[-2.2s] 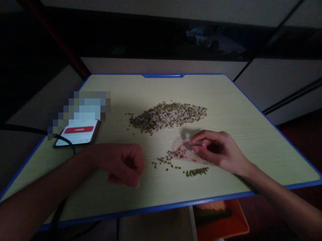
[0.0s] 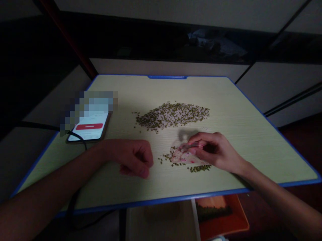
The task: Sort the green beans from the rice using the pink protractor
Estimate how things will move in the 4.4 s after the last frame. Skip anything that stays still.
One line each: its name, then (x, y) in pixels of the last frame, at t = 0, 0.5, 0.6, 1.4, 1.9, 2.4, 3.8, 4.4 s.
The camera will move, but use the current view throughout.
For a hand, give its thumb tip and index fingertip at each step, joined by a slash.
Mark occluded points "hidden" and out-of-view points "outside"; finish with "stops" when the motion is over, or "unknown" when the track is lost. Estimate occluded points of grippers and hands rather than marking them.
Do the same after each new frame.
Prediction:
pink transparent protractor: (188, 155) (188, 151) (188, 151) (185, 151) (185, 154) (184, 153) (178, 152) (171, 156)
right hand: (190, 151)/(187, 149) (190, 148)/(188, 146) (189, 147)/(188, 146) (186, 147)/(185, 146) (187, 150)/(184, 150) (186, 149)/(183, 147) (179, 150)/(178, 148) (172, 154)/(169, 150)

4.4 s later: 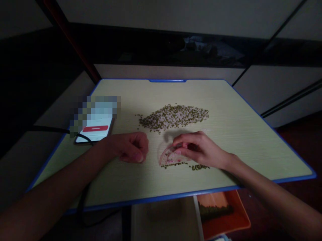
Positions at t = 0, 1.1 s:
pink transparent protractor: (174, 155) (212, 181)
right hand: (175, 153)/(172, 149) (229, 192)/(222, 175)

